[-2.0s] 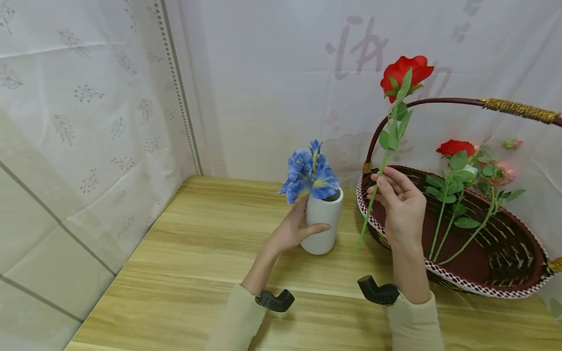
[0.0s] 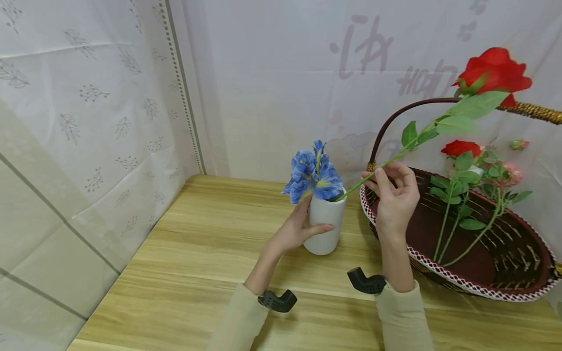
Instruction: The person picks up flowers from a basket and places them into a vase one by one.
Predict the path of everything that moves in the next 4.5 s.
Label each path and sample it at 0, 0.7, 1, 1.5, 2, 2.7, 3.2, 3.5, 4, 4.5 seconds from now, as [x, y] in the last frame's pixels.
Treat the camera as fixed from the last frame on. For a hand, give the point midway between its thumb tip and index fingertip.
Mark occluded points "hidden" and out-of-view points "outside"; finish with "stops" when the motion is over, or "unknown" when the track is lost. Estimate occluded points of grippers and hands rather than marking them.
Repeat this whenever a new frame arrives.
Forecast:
red rose with leafy stem: [426, 134] [399, 133] [386, 128] [375, 125] [362, 130] [348, 139] [348, 140] [343, 145] [342, 148] [335, 153]
right hand: [377, 168] [362, 167] [356, 167] [351, 167] [341, 170] [335, 174] stops

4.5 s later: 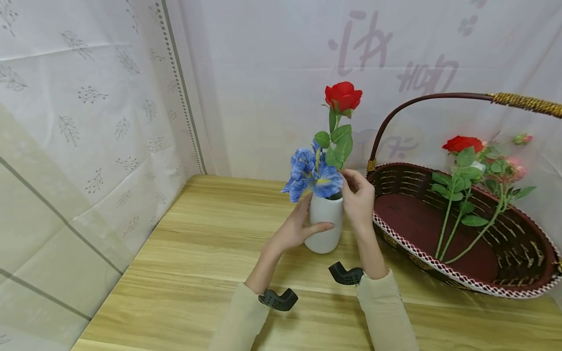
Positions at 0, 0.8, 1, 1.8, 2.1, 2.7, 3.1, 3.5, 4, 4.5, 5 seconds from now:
right hand: [333, 174] [335, 173] [335, 173] [335, 176] [337, 179] [338, 178] [343, 176] [351, 177] [360, 178] [369, 178] [379, 181]

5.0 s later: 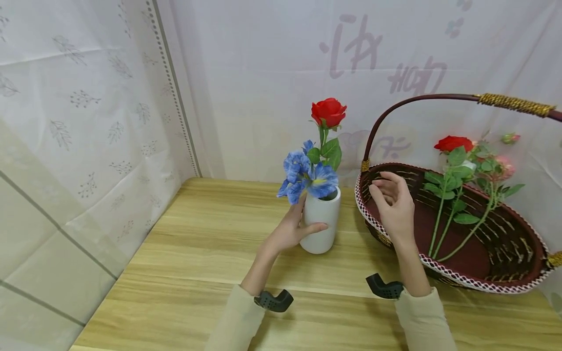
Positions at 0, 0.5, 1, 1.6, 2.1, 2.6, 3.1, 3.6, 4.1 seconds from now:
right hand: [371, 181] [387, 184] [411, 184] [432, 184] [442, 181] [448, 177] [451, 180] [448, 182] [446, 188]

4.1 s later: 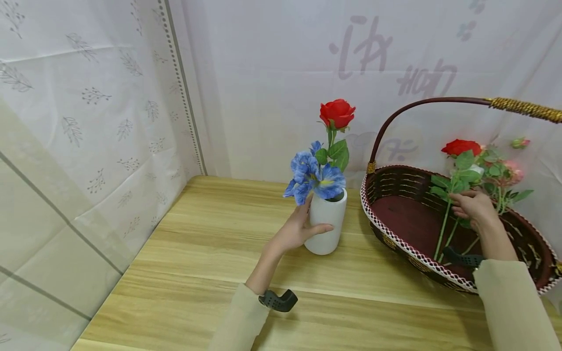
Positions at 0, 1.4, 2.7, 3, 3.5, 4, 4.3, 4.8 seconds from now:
red rose with leafy stem: [452, 186] [458, 183] [469, 177] [469, 177] [467, 173] [465, 167] [463, 163] [459, 163]
right hand: [453, 191] [448, 198] [456, 178] [461, 177] [450, 176] [442, 175] [441, 175] [432, 180]

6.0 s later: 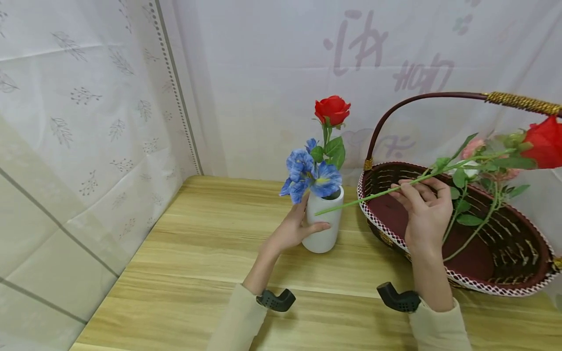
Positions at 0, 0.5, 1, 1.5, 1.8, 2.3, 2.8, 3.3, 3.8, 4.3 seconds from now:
red rose with leafy stem: [449, 169] [464, 162] [475, 163] [457, 149] [441, 145] [423, 137] [406, 138] [397, 139] [376, 139] [365, 141]
right hand: [409, 181] [430, 175] [443, 171] [419, 164] [404, 162] [384, 162] [372, 162] [368, 162] [353, 164] [345, 167]

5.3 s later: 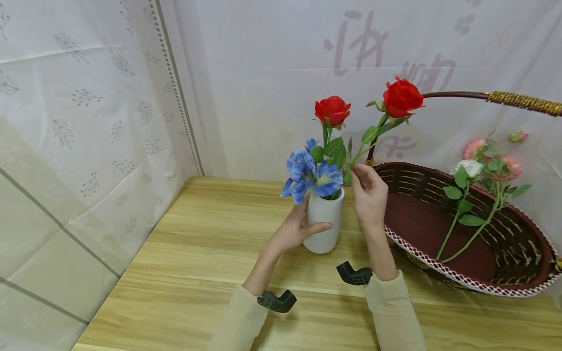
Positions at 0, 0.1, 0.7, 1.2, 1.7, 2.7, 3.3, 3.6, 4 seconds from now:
red rose with leafy stem: [361, 151] [358, 152] [353, 152] stops

